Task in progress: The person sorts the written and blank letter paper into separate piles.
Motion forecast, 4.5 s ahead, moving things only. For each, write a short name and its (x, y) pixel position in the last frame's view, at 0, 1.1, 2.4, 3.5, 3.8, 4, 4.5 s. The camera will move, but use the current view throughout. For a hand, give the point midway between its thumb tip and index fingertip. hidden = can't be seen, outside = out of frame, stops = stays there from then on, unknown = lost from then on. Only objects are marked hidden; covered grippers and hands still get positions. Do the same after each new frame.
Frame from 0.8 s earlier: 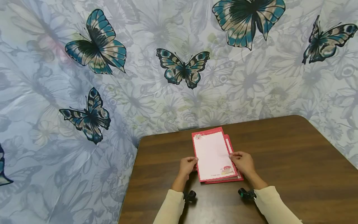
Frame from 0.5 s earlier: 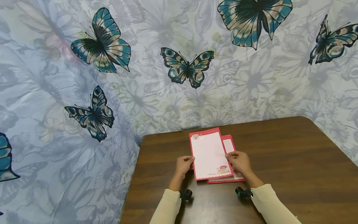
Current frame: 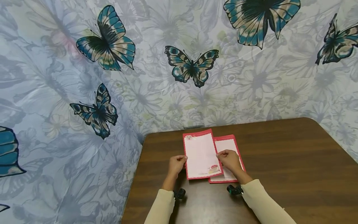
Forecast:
red-bordered blank letter sheet: (202, 154) (188, 158) stops
left hand: (187, 158) (173, 161) (182, 159) (211, 161) stops
right hand: (218, 156) (203, 163) (216, 154) (243, 162) (243, 161) stops

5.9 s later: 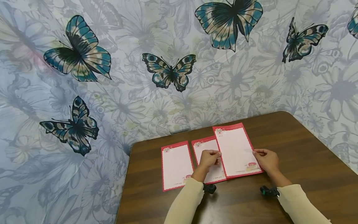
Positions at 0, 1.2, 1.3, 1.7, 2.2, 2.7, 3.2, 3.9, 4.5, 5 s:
red-bordered written letter sheet: (236, 150) (249, 149) stops
left hand: (222, 154) (236, 153) (237, 153) (236, 155) (235, 157) (232, 153) (210, 150) (195, 156) stops
right hand: (255, 152) (269, 152) (269, 152) (269, 153) (269, 153) (270, 154) (264, 150) (230, 158) (228, 159) (228, 155)

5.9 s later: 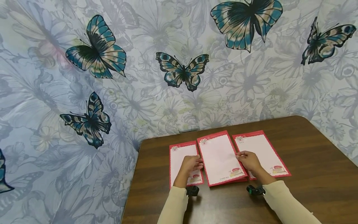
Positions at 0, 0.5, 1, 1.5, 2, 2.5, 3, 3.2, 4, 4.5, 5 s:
red-bordered blank letter sheet: (220, 158) (207, 161) (192, 161) (186, 163) stops
left hand: (200, 157) (189, 159) (174, 157) (169, 159) (169, 161) (168, 161) (169, 159) (177, 157) (205, 162) stops
right hand: (238, 157) (224, 159) (207, 159) (201, 162) (201, 164) (201, 164) (208, 158) (222, 155) (239, 159) (237, 158) (236, 157)

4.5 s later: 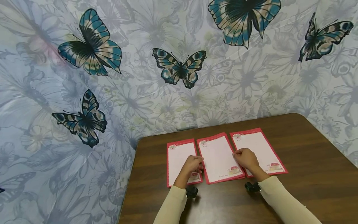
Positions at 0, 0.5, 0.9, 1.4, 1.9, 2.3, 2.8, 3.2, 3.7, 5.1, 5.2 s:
red-bordered written letter sheet: (220, 157) (219, 157) (220, 158) (223, 157) (225, 154) (235, 150) (247, 150) (254, 149) (256, 150) stops
left hand: (204, 160) (203, 160) (203, 160) (203, 159) (206, 156) (217, 154) (230, 154) (238, 152) (241, 153) (213, 151) (206, 151)
right hand: (235, 156) (234, 155) (235, 155) (238, 153) (242, 153) (253, 151) (265, 149) (272, 148) (274, 149) unknown

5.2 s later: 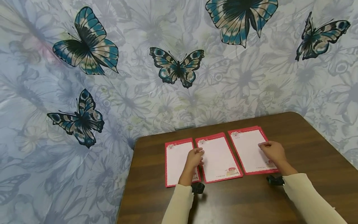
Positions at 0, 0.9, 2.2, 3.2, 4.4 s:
red-bordered blank letter sheet: (218, 157) (215, 157) (214, 151) (183, 158) (182, 162)
left hand: (205, 151) (200, 156) (196, 153) (167, 158) (163, 161)

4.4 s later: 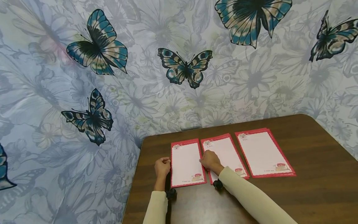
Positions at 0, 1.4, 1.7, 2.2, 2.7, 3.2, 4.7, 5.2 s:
red-bordered written letter sheet: (225, 157) (224, 159) (223, 158) (223, 156) (232, 152) (250, 152) (263, 153) (262, 153)
left hand: (169, 161) (206, 159) (207, 159) (204, 157) (213, 153) (232, 152) (247, 152) (240, 151)
right hand: (202, 164) (237, 153) (235, 151) (237, 151) (249, 147) (267, 148) unknown

